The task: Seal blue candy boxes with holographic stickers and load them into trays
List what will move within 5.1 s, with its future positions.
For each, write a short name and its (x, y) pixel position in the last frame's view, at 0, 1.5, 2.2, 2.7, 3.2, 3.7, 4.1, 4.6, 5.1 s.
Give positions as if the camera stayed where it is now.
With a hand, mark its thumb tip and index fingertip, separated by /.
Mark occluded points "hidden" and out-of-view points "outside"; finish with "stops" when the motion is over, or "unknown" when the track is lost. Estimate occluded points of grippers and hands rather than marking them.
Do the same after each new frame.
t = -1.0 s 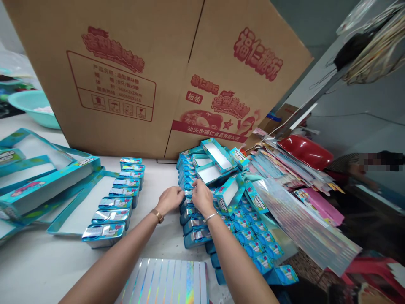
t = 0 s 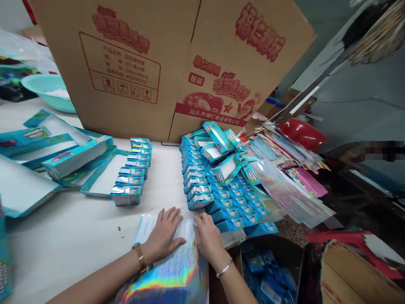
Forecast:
holographic sticker sheet: (166, 269) (174, 239) (174, 239) (174, 239) (174, 239) (174, 239) (174, 239) (172, 271) (173, 272)
holographic sticker strip: (197, 231) (188, 161) (188, 163) (189, 163) (189, 164) (190, 164) (193, 165) (193, 165) hidden
left hand: (185, 242)/(185, 218) (185, 158)/(184, 165) (183, 160)/(184, 166) (184, 161)/(185, 167) (185, 161)/(185, 167) (186, 161)/(184, 171) (180, 177)/(180, 174) (148, 259)/(138, 235) (137, 283)/(140, 243)
right hand: (197, 225)/(193, 222) (195, 155)/(195, 160) (195, 157)/(195, 159) (196, 158)/(196, 159) (196, 158)/(196, 160) (198, 159)/(195, 156) (199, 162)/(196, 155) (203, 258)/(207, 245) (221, 262)/(217, 262)

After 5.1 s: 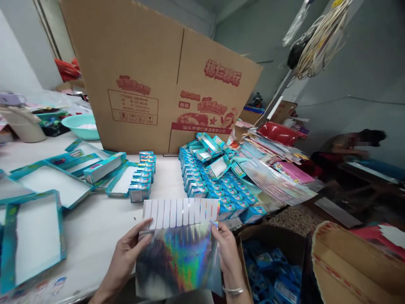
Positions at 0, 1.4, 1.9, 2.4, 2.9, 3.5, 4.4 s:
left hand: (152, 235)/(152, 218) (158, 217)/(160, 216) (158, 209)/(162, 216) (157, 210)/(158, 217) (156, 209)/(159, 217) (155, 209)/(159, 218) (159, 212)/(159, 225)
right hand: (211, 225)/(210, 229) (174, 218)/(175, 222) (161, 220)/(154, 213) (163, 223)/(153, 218) (162, 225)/(153, 219) (162, 224)/(155, 216) (163, 222)/(160, 218)

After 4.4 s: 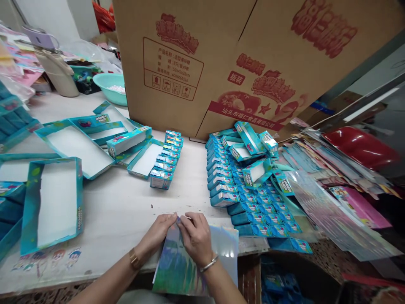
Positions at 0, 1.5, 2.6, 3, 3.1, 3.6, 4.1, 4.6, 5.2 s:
holographic sticker sheet: (193, 259) (200, 270) (198, 263) (198, 262) (200, 263) (194, 266) (191, 273) (193, 254) hidden
holographic sticker strip: hidden hidden (194, 228) (207, 200) (194, 196) (185, 211) (181, 201) (206, 162) (228, 138)
holographic sticker strip: hidden hidden hidden hidden hidden (181, 228) (178, 231) (201, 196) (220, 149)
left hand: (181, 213)/(177, 226) (186, 219)/(183, 229) (187, 218)/(182, 226) (186, 218)/(184, 224) (186, 218)/(183, 225) (184, 219)/(181, 227) (183, 219)/(184, 224) (200, 201)/(201, 196) (215, 151)/(213, 157)
right hand: (182, 224)/(179, 218) (201, 233)/(206, 239) (197, 225)/(193, 226) (205, 225)/(209, 206) (196, 226)/(198, 205) (194, 232)/(185, 215) (190, 224)/(191, 202) (208, 185)/(217, 166) (223, 147)/(230, 137)

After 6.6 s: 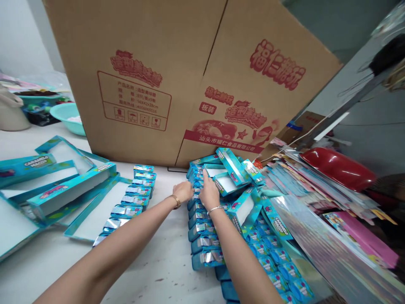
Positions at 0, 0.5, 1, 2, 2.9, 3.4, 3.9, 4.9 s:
holographic sticker strip: (202, 170) (195, 170) (194, 180) (197, 183) (196, 183) (197, 184) hidden hidden
left hand: (195, 192)/(191, 191) (191, 168)/(190, 173) (195, 180)/(193, 181) unknown
right hand: (205, 189)/(204, 170) (201, 177)/(200, 169) (200, 177)/(200, 180) (205, 181)/(204, 179) (204, 182)/(203, 176) (207, 182)/(203, 177) outside outside/(137, 296)

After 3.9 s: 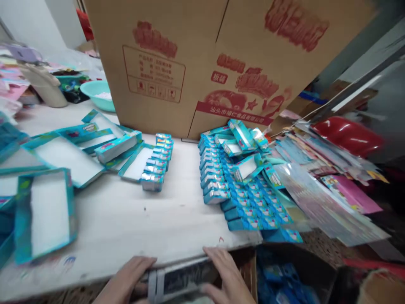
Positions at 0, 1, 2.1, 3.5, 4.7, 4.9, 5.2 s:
holographic sticker sheet: (180, 280) (192, 235) (202, 240) (200, 235) (194, 238) (196, 241) (197, 242)
holographic sticker strip: hidden (170, 210) (164, 193) (171, 182) (170, 182) (168, 185) (165, 185)
left hand: (144, 298)/(155, 265) (168, 202)/(171, 209) (169, 200)/(171, 208) (167, 201)/(172, 200) (168, 207)/(168, 193) stops
right hand: (206, 278)/(203, 253) (173, 207)/(170, 204) (171, 215)/(165, 197) (172, 204)/(174, 185) (172, 207)/(174, 188) (173, 210)/(169, 192) (171, 209)/(168, 191)

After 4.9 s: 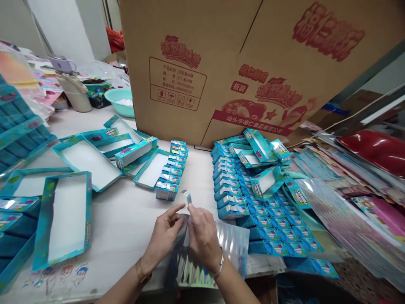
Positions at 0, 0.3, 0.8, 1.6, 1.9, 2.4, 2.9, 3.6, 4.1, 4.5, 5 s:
holographic sticker sheet: (206, 256) (206, 257) (208, 255) (210, 255) (210, 254) (210, 253) (211, 241) (211, 241) hidden hidden hidden
holographic sticker strip: (187, 195) (184, 195) (185, 196) (184, 196) (183, 196) (183, 194) (229, 162) (227, 127) (227, 132) (228, 135) (227, 136)
holographic sticker strip: hidden (181, 226) (181, 223) (183, 221) (183, 221) (183, 217) (209, 203) (217, 144) (221, 147) (221, 148) (220, 151)
left hand: (188, 217)/(187, 205) (186, 217)/(185, 203) (186, 215)/(185, 204) (186, 218)/(186, 204) (187, 218)/(185, 203) (183, 214)/(188, 209) (180, 210)/(183, 202) (217, 144)/(214, 149) (221, 145)/(218, 146) unknown
right hand: (191, 222)/(189, 204) (190, 221)/(188, 203) (187, 221)/(188, 202) (188, 221)/(188, 201) (189, 221)/(187, 203) (189, 222)/(187, 202) (223, 191)/(234, 165) (224, 141)/(231, 129) (227, 144)/(231, 133) stops

